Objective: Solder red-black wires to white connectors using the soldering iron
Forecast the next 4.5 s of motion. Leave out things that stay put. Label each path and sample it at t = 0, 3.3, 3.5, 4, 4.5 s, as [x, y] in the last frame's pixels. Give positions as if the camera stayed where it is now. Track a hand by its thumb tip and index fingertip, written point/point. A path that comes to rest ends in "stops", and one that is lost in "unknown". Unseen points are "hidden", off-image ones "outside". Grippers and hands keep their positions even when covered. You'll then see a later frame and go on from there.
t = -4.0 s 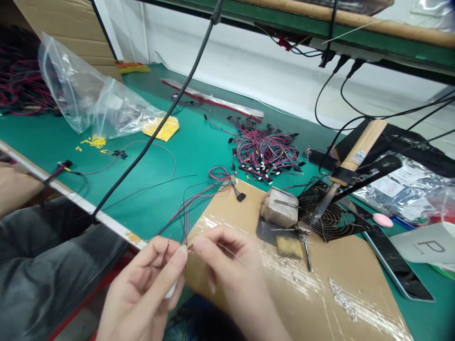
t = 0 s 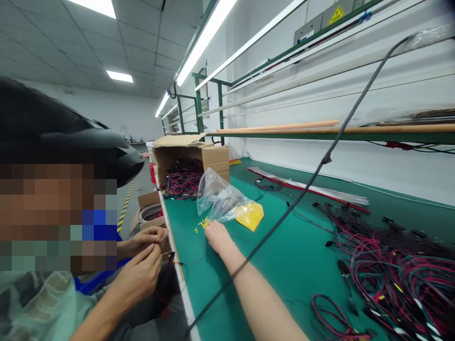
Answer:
long red-black cable with black connector: [333, 317] hidden hidden hidden outside

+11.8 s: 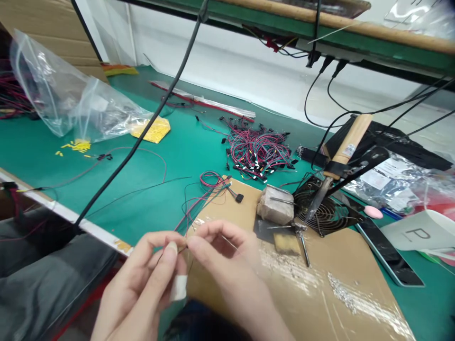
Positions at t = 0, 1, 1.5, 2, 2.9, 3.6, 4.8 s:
long red-black cable with black connector: [199, 200] [194, 206] [195, 206] [207, 182] [200, 202] [199, 200] [201, 198]
thin red-black wire lead: [184, 250] [194, 245] [203, 221] [180, 224] [204, 254] [203, 255] [209, 250]
small yellow sleeve: hidden hidden hidden hidden [197, 274] [205, 263] [204, 262]
thin silver solder wire: hidden [257, 240] [260, 212] [245, 229] [238, 235] [247, 251] [244, 245]
left hand: [178, 247]/[176, 248] [134, 223]/[153, 234] [181, 250]/[186, 290] [164, 219]/[160, 260] [193, 233]/[192, 252] [193, 230]/[189, 247] [201, 240]/[191, 246]
right hand: [180, 242]/[191, 246] [206, 225]/[206, 238] [216, 189]/[217, 201] [190, 195]/[185, 205] [193, 229]/[196, 235] [196, 233]/[192, 242] [203, 225]/[197, 238]

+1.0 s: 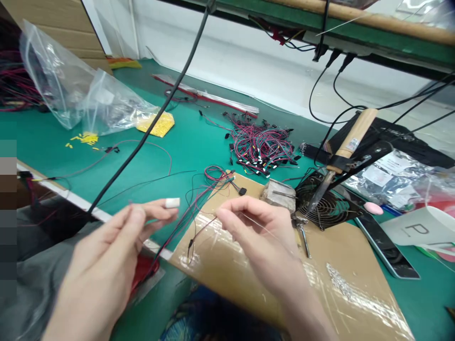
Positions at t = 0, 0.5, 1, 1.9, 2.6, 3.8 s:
long red-black cable with black connector: [201, 195] [202, 195] [215, 171] [207, 190] stops
thin red-black wire lead: [203, 228] [211, 207] [191, 208] [212, 237] [210, 239] [216, 234]
small yellow sleeve: hidden hidden hidden [206, 254] [212, 245] [211, 245]
thin silver solder wire: [262, 225] [265, 198] [251, 216] [244, 221] [251, 236] [249, 230]
left hand: [147, 208]/[164, 219] [190, 234]/[195, 270] [177, 203]/[173, 240] [201, 218]/[200, 236] [201, 216]/[197, 232] [209, 224]/[198, 231]
right hand: [214, 211]/[214, 223] [225, 177]/[226, 188] [200, 183]/[195, 192] [202, 214]/[204, 219] [204, 219]/[201, 226] [210, 212]/[204, 223]

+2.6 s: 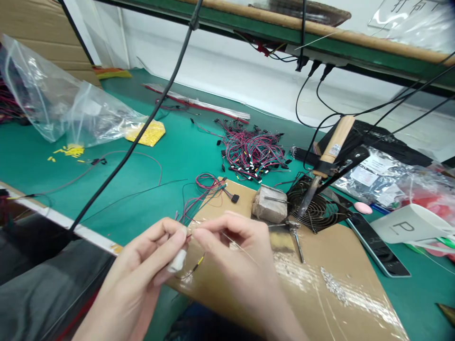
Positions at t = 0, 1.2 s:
left hand: [189, 230]/[185, 247] [196, 239]/[187, 246]
right hand: [192, 233]/[188, 241] [198, 225]/[193, 238]

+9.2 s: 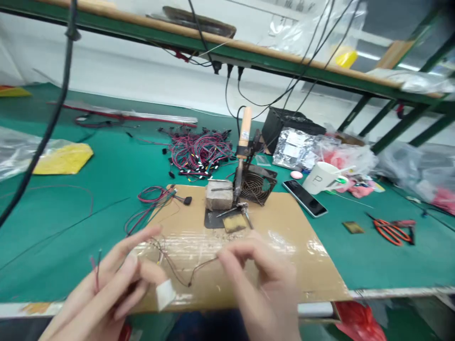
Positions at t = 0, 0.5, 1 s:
long red-black cable with black connector: hidden [140, 228] [148, 233]
thin red-black wire lead: [196, 270] [207, 269] [212, 258]
right hand: [224, 251]/[222, 270] [240, 254]/[233, 264] [221, 259]/[213, 277]

